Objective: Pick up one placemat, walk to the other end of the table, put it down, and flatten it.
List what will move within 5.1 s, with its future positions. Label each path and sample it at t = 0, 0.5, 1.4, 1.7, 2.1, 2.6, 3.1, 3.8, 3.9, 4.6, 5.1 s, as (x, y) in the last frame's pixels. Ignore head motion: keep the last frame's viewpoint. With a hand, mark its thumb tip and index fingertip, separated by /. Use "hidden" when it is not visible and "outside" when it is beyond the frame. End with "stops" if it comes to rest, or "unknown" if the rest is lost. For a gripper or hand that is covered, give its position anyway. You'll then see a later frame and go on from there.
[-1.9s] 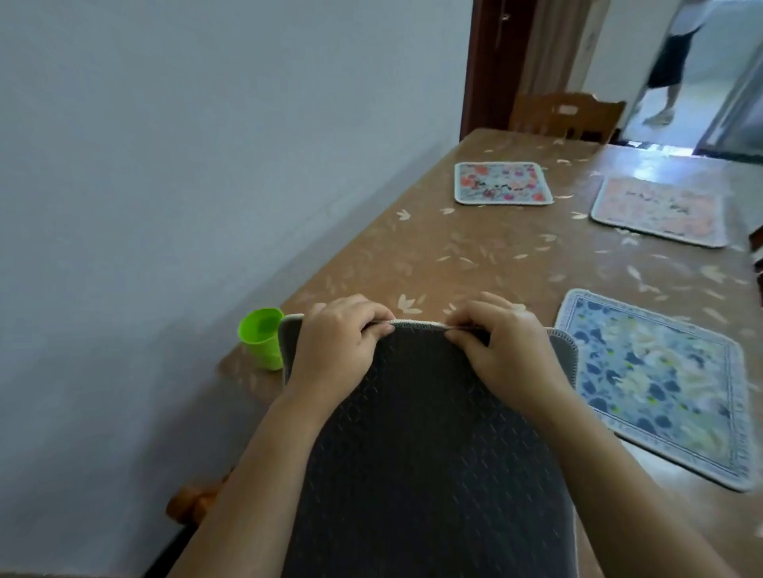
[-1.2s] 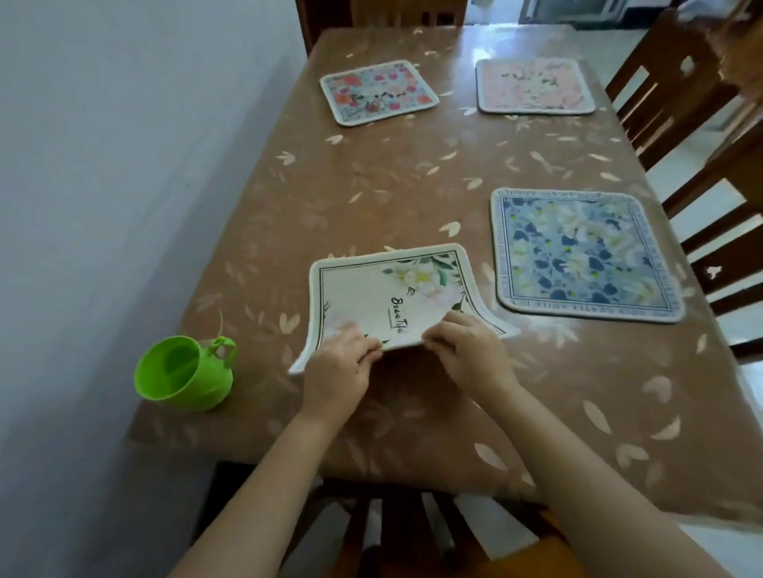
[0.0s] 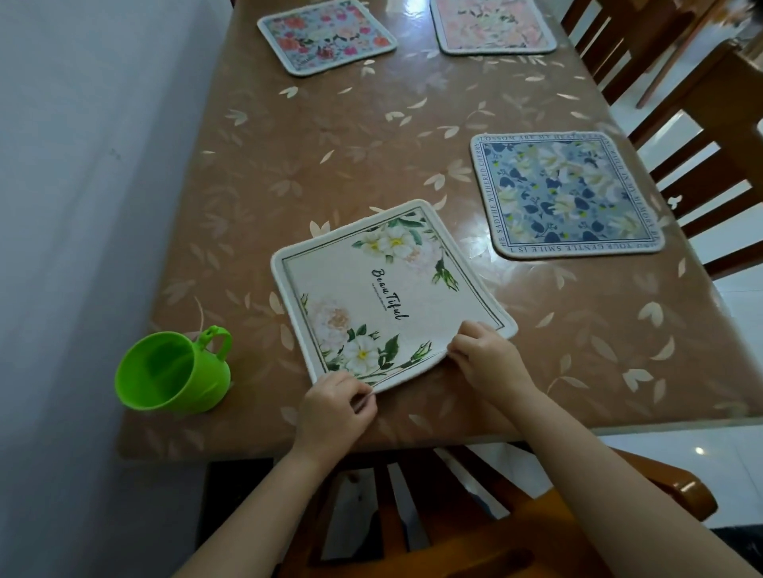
cream floral placemat with 'Beautiful' lettering: (389, 296) (365, 300) (388, 290) (392, 289) (391, 291) (391, 300) stops
left hand: (367, 403)/(366, 400) (421, 388)/(416, 387) (431, 378)/(429, 375) (427, 385)/(425, 380) (357, 389)/(361, 384) (357, 403)/(356, 397) (358, 400)/(357, 400) (361, 399)/(359, 399) (361, 400)/(360, 400) (365, 378)/(361, 341) (381, 304)/(374, 267)
right hand: (455, 352)/(463, 357) (428, 372)/(427, 372) (475, 365)/(465, 358) (466, 368)/(463, 366) (475, 374)/(468, 375) (476, 391)/(474, 388) (474, 391)/(474, 387) (475, 386)/(478, 385) (475, 388)/(477, 387) (438, 381)/(441, 339) (393, 311)/(392, 266)

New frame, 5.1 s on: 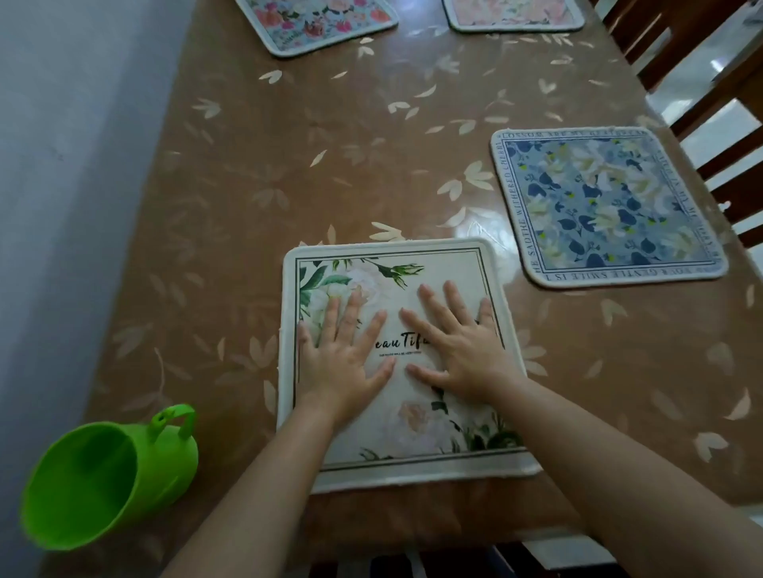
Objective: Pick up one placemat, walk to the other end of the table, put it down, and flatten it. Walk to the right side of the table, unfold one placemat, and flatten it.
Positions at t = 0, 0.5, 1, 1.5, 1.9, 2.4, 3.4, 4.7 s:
left hand: (390, 354)/(380, 306) (365, 289)/(344, 252) (374, 398)/(355, 345) (381, 448)/(358, 396) (518, 480)/(498, 419) outside outside outside
right hand: (406, 364)/(403, 305) (416, 289)/(435, 246) (435, 409)/(454, 350) (440, 449)/(451, 392) (571, 459)/(595, 402) outside outside outside

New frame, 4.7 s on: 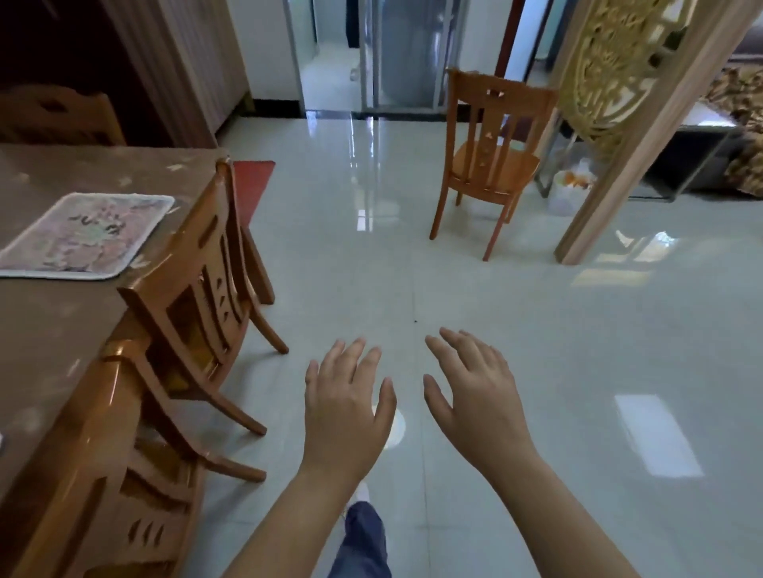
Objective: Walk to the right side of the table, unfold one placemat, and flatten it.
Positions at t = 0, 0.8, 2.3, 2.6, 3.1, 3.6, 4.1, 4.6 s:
left hand: (390, 384)/(377, 356) (274, 166)/(265, 159) (193, 54)/(184, 54) (169, 44)/(154, 33) (103, 58)/(87, 50) (29, 81)/(8, 77) outside outside
right hand: (431, 377)/(436, 342) (294, 165)/(291, 149) (206, 55)/(198, 48) (172, 40)/(161, 34) (103, 51)/(88, 43) (20, 65)/outside outside outside

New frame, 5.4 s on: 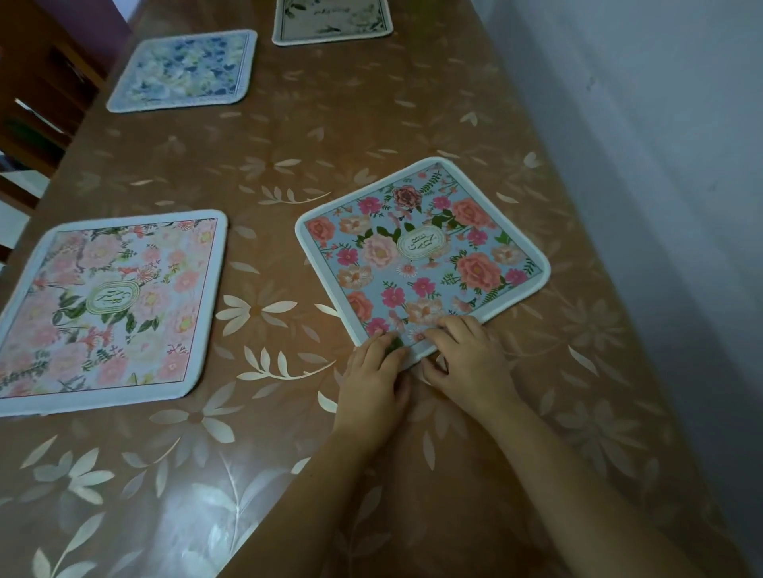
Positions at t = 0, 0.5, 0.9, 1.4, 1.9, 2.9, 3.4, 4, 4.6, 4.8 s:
light blue placemat with red and pink roses: (421, 248) (420, 248) (420, 272) (403, 359) (406, 413) (347, 490) (317, 537) outside (355, 410) (382, 313)
left hand: (402, 377)/(402, 349) (397, 361)/(395, 356) (375, 379)/(376, 380) (370, 472)/(369, 453) (351, 520)/(354, 515) outside outside outside (225, 449)/(235, 444) (215, 322)/(216, 306)
right hand: (427, 362)/(429, 338) (423, 363)/(426, 336) (422, 374)/(416, 360) (393, 450)/(398, 447) (397, 520)/(397, 512) outside outside outside (410, 452)/(403, 436) (449, 320)/(454, 305)

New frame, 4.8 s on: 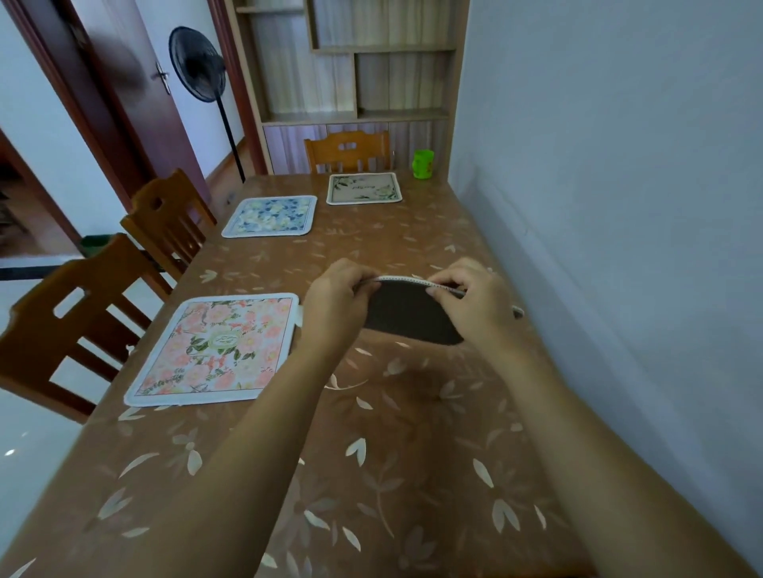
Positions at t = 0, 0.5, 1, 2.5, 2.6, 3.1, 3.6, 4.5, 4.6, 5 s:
light blue placemat with red and pink roses: (408, 307) (395, 415) (393, 422) (390, 438) stops
left hand: (371, 284)/(371, 280) (366, 483)/(370, 477) (369, 501)/(366, 492) (370, 516)/(362, 512) (367, 512)/(361, 509) (361, 523)/(361, 519) (377, 514)/(365, 464) (378, 391)/(371, 365) (373, 379)/(361, 356) (374, 407)/(357, 377)
right hand: (430, 288)/(431, 283) (408, 480)/(409, 475) (441, 507)/(438, 499) (458, 522)/(451, 517) (455, 517)/(449, 513) (455, 518)/(450, 515) (443, 509)/(447, 466) (382, 395)/(385, 364) (387, 383)/(395, 354) (397, 406)/(416, 374)

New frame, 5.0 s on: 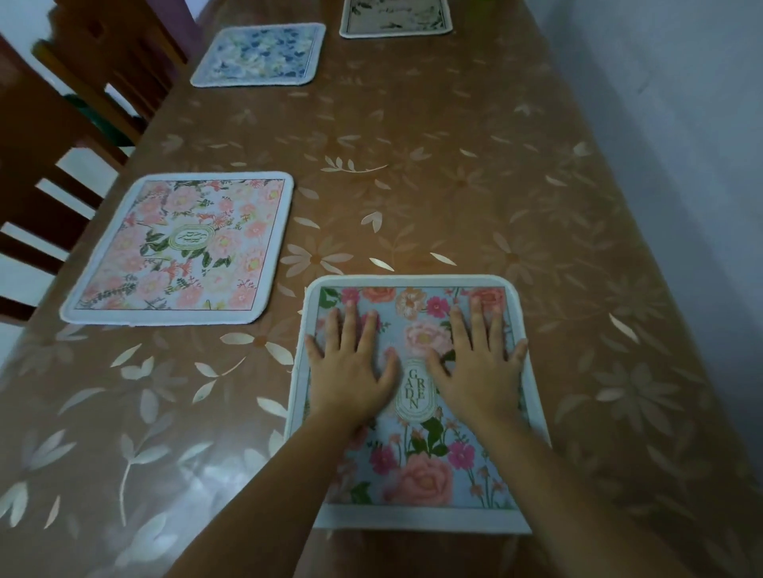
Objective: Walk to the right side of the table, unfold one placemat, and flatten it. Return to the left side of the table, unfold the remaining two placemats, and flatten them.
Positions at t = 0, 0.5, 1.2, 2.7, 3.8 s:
left hand: (394, 350)/(370, 303) (389, 447)/(371, 390) (249, 492)/(240, 431) outside outside
right hand: (427, 348)/(458, 304) (426, 441)/(456, 407) (318, 508)/(346, 449) outside outside

